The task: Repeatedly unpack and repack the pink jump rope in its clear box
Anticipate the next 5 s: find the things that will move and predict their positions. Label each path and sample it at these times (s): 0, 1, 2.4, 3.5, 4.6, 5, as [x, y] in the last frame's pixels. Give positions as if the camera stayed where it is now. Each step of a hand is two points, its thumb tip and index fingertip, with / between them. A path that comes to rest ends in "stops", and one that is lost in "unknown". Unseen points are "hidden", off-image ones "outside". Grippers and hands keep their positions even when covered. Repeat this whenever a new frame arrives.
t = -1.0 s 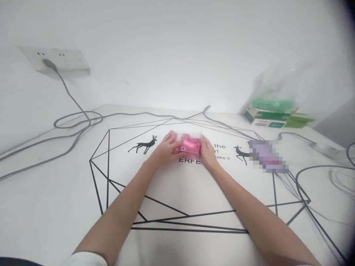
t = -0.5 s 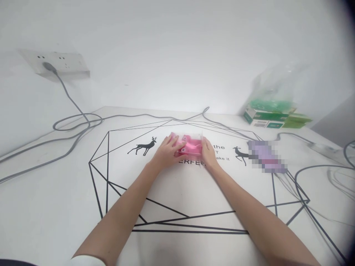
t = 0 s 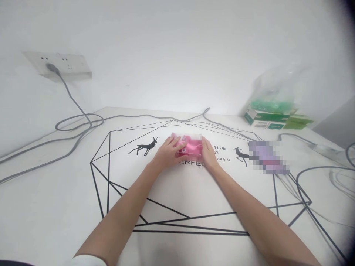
left hand: [187, 157]/[186, 144] [187, 157]/[187, 144] [197, 159]/[196, 145] [202, 151]/[204, 143] [203, 150]/[203, 145] [201, 151]/[207, 146]
right hand: [204, 137]/[199, 135] [206, 135]/[185, 141] [206, 134]/[203, 129] [206, 137]/[208, 127] [209, 139]/[209, 130] [208, 140]/[205, 133]

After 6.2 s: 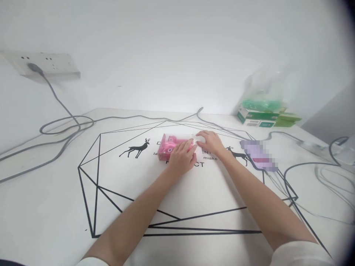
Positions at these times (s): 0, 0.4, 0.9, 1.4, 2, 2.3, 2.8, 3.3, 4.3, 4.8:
clear plastic box with pink end: [177, 148] [177, 148] [177, 148] [178, 148] [180, 147] [179, 147] [181, 151] [183, 151] stops
pink jump rope: [177, 146] [177, 146] [177, 146] [177, 146] [182, 147] [180, 147] [182, 150] [183, 150] stops
left hand: [193, 153]/[197, 147] [193, 153]/[197, 147] [194, 154]/[201, 149] [195, 155]/[198, 154] [179, 145]/[180, 142] [174, 146]/[176, 139] [172, 141]/[173, 137] [169, 151]/[171, 143] [188, 162]/[181, 150] [183, 161]/[181, 151]
right hand: [199, 142]/[196, 136] [198, 145]/[195, 139] [201, 146]/[195, 143] [200, 143]/[198, 141] [193, 142]/[192, 136] [185, 145]/[189, 136] [190, 145]/[191, 135] [194, 142]/[192, 134] [190, 156]/[188, 149] [195, 155]/[191, 147]

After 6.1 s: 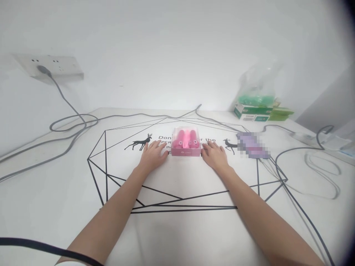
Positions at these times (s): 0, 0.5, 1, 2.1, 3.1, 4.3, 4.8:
left hand: [166, 151]/[167, 145] [167, 152]/[168, 147] [167, 152]/[168, 148] [183, 149]/[185, 146] [193, 154]/[186, 142] [180, 151]/[183, 147] [181, 148]/[183, 145]
right hand: [204, 150]/[202, 146] [203, 150]/[202, 146] [203, 150]/[202, 147] [196, 147]/[192, 144] [197, 149]/[191, 145] [195, 138]/[192, 135] [195, 139]/[190, 136]

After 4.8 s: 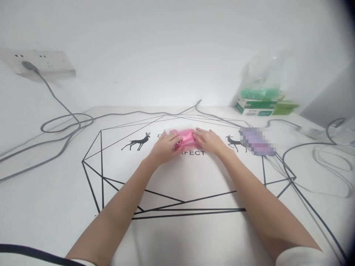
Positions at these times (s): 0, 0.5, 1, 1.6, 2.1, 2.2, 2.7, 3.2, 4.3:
left hand: [181, 146]/[183, 143] [175, 146]/[180, 140] [173, 146]/[179, 139] [189, 143]/[193, 138] [195, 144]/[198, 137] [195, 144]/[199, 137] [194, 143]/[197, 137] [194, 144]/[197, 138] [197, 150]/[198, 147]
right hand: [195, 136]/[191, 133] [195, 138]/[191, 134] [195, 140]/[192, 133] [198, 141]/[196, 132] [203, 130]/[198, 123] [202, 129]/[197, 121] [200, 131]/[193, 126] [200, 141]/[196, 129] [199, 137]/[194, 132]

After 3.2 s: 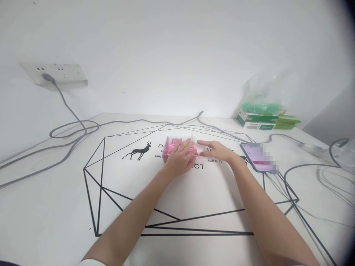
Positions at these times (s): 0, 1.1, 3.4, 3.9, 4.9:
left hand: [195, 158]/[197, 151] [197, 164]/[198, 160] [190, 158]/[188, 148] [200, 168]/[206, 164] [213, 179]/[207, 165]

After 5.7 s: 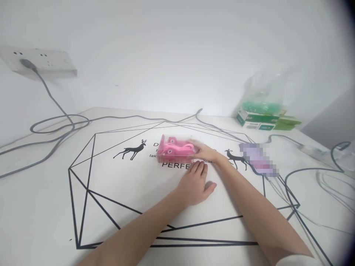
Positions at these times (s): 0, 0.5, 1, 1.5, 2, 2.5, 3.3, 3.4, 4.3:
pink jump rope: [179, 149] [179, 149] [179, 149] [179, 149] [180, 149] [181, 149] [187, 147] [187, 148] [191, 149]
right hand: [188, 157]/[184, 142] [188, 156]/[186, 151] [188, 158]/[182, 149] [189, 157]/[185, 151] [189, 157]/[186, 148] [187, 156]/[184, 150] [194, 154]/[190, 148] [192, 155]/[188, 147] [195, 156]/[192, 150]

